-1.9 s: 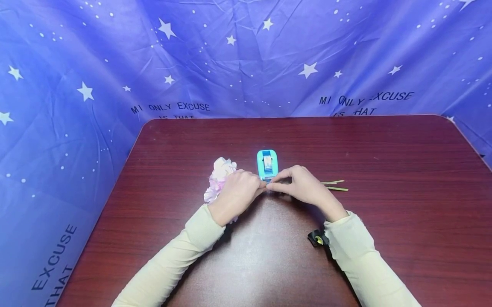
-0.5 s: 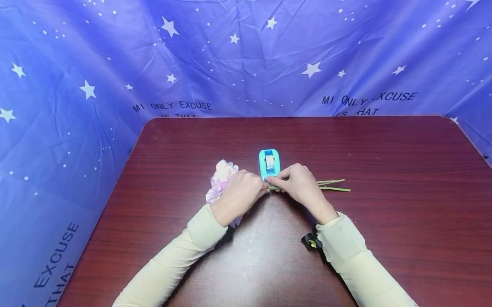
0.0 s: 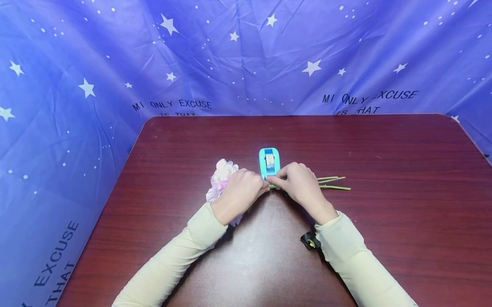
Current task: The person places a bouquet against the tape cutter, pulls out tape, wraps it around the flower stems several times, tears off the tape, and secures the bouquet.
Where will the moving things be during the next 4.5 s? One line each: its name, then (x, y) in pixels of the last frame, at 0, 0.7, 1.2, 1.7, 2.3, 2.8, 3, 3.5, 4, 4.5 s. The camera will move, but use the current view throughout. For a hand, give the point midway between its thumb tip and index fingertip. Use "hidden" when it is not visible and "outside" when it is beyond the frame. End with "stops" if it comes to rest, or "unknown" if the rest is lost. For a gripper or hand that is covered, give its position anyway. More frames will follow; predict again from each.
left hand: (271, 192) (271, 191) (271, 190) (272, 191) (273, 191) (274, 193) (274, 191) (274, 191) (276, 188) (279, 180)

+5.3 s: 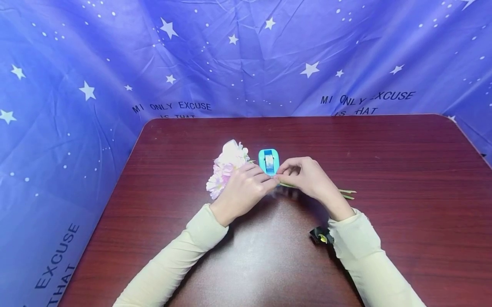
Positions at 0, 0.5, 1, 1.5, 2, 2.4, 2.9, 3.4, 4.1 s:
pink flower bouquet with green stems: (272, 180) (271, 176) (270, 172) (266, 168) (263, 162) (263, 161) (266, 162) stops
left hand: (284, 182) (279, 176) (272, 172) (265, 168) (261, 165) (263, 162) (269, 164) (270, 166) (269, 169)
right hand: (284, 178) (281, 175) (281, 165) (281, 164) (274, 171) (272, 170) (272, 166) (273, 168) (273, 170)

